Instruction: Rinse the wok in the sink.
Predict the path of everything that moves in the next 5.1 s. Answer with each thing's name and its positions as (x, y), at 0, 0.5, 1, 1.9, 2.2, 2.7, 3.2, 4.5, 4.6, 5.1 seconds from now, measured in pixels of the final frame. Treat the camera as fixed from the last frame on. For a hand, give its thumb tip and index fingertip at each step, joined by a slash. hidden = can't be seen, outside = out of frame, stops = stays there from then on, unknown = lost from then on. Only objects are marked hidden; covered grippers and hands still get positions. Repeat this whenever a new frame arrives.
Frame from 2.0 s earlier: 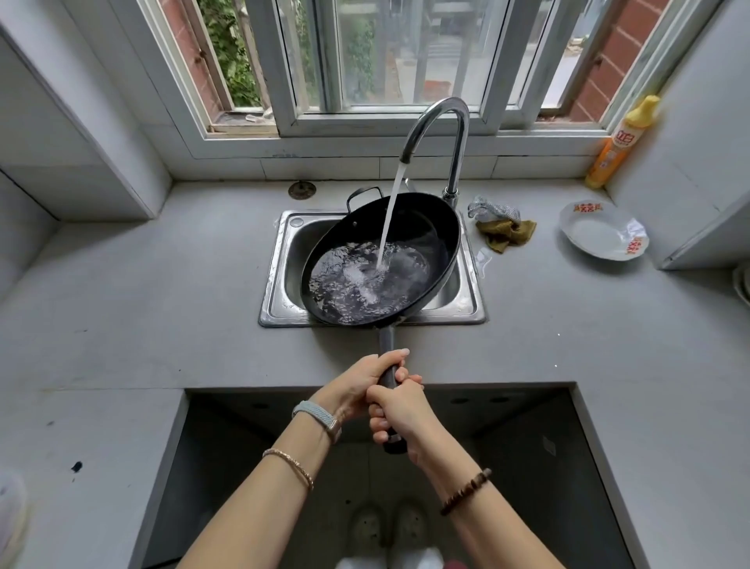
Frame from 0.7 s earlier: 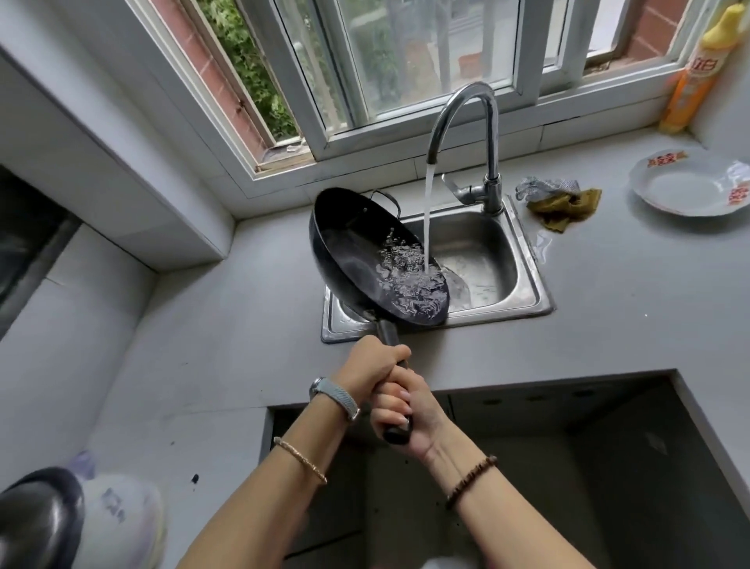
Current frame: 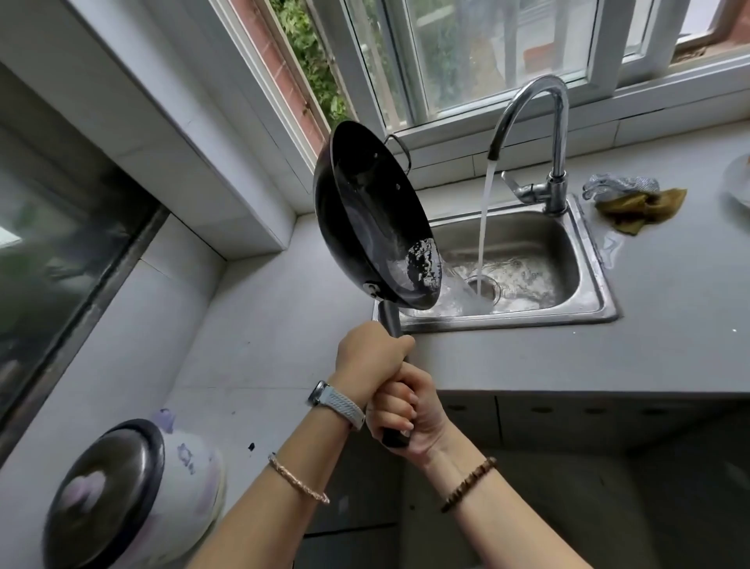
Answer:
black wok: (376, 218) (378, 216) (374, 218) (381, 207) (383, 206) (431, 243) (489, 248) (488, 253) (488, 252) (479, 252)
left hand: (405, 337)/(391, 353) (402, 340)/(388, 357) (399, 340)/(384, 357) (394, 332)/(378, 342) (397, 330)/(378, 345) (450, 347)/(436, 364) (516, 354)/(499, 373) (516, 355)/(509, 367) (516, 354)/(507, 364) (495, 352)/(489, 365)

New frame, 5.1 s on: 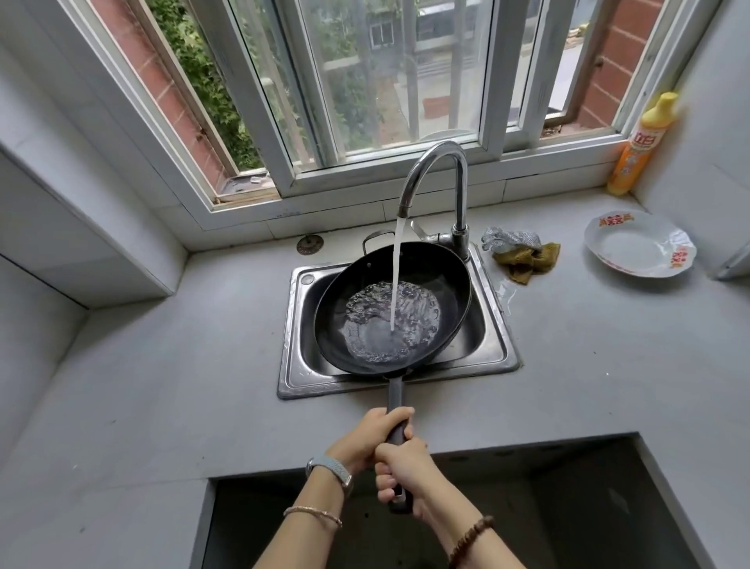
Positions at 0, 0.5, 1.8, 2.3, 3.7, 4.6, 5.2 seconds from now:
black wok: (393, 310) (394, 314) (386, 315) (378, 312) stops

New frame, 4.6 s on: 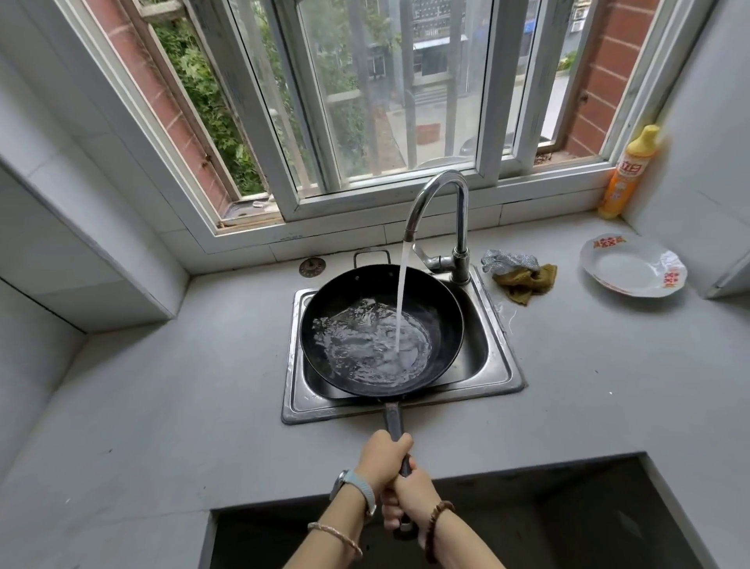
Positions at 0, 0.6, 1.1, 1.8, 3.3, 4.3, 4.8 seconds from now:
black wok: (382, 332) (382, 331) (382, 333) (380, 334) (379, 328) (312, 286) (350, 346)
left hand: (412, 439)/(403, 457) (414, 436)/(408, 458) (411, 440)/(412, 457) (405, 440)/(404, 458) (394, 436)/(396, 452) (346, 432)/(336, 437) (386, 452)/(398, 471)
right hand: (388, 479)/(386, 474) (386, 476)/(387, 471) (390, 478)/(394, 475) (381, 478)/(384, 467) (378, 455)/(366, 458) (322, 471)/(350, 511) (360, 499)/(380, 483)

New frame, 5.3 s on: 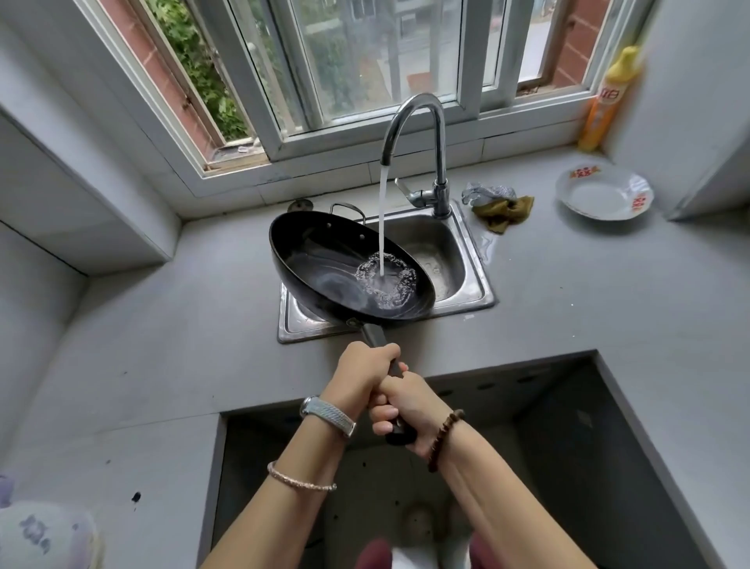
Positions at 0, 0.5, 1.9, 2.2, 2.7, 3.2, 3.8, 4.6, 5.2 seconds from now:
black wok: (350, 269) (327, 287) (435, 237) (403, 242) (311, 231) (282, 215) (274, 181) (274, 194) (260, 229)
left hand: (394, 354)/(402, 368) (377, 358)/(380, 373) (483, 351)/(480, 370) (456, 344)/(459, 366) (383, 325)/(385, 335) (343, 321)/(341, 324) (330, 314)/(322, 316) (348, 314)/(355, 328) (351, 313)/(343, 335)
right hand: (367, 389)/(378, 380) (347, 400)/(355, 385) (448, 396)/(453, 386) (433, 395)/(436, 391) (369, 370)/(368, 353) (324, 344)/(336, 336) (331, 329)/(352, 360) (332, 350)/(354, 347) (337, 371)/(337, 359)

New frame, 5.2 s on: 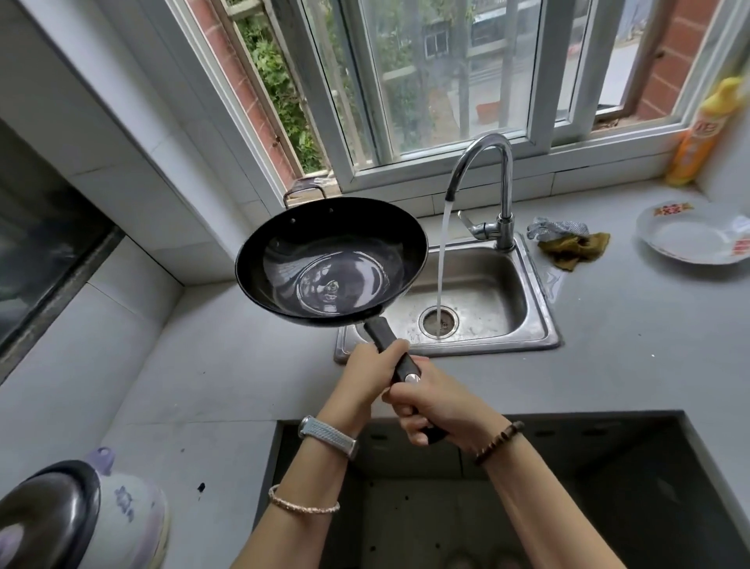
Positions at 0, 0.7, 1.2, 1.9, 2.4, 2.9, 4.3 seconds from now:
black wok: (332, 260) (353, 249) (381, 261) (405, 265) (402, 285) (403, 297) (438, 308)
left hand: (407, 343)/(398, 364) (443, 290)/(434, 315) (457, 312)/(455, 327) (468, 325)/(458, 339) (469, 326)/(472, 337) (472, 336)/(473, 348) (491, 370)/(488, 385)
right hand: (390, 399)/(391, 387) (439, 340)/(431, 339) (464, 353)/(460, 319) (468, 363)/(471, 328) (465, 364)/(466, 340) (468, 355)/(467, 340) (468, 411)/(471, 408)

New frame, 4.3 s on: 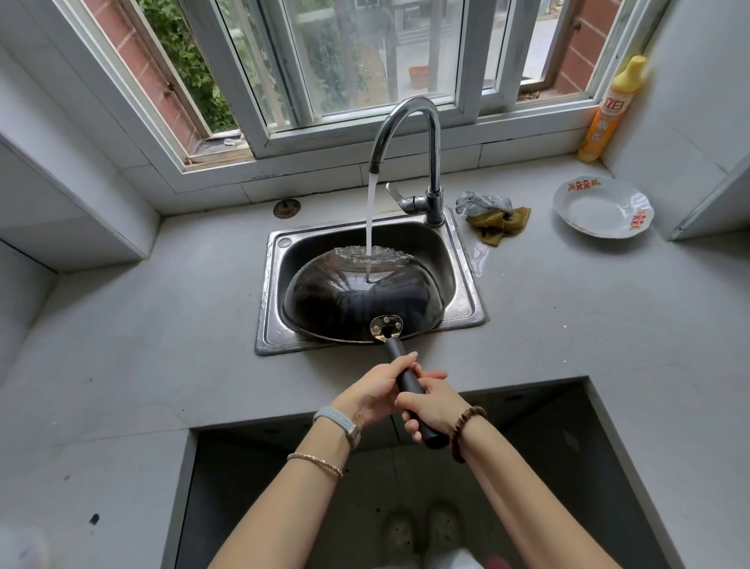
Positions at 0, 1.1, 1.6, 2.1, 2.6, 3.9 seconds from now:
black wok: (363, 294) (363, 310) (359, 297) (370, 266) (379, 258) (363, 307)
left hand: (420, 357)/(416, 374) (416, 381)/(420, 398) (418, 369)/(417, 385) (443, 351)/(425, 366) (442, 354)/(423, 365) (407, 392)/(409, 409)
right hand: (397, 403)/(400, 400) (397, 413)/(400, 420) (399, 400)/(404, 412) (415, 379)/(422, 391) (419, 380)/(430, 397) (390, 419)/(390, 430)

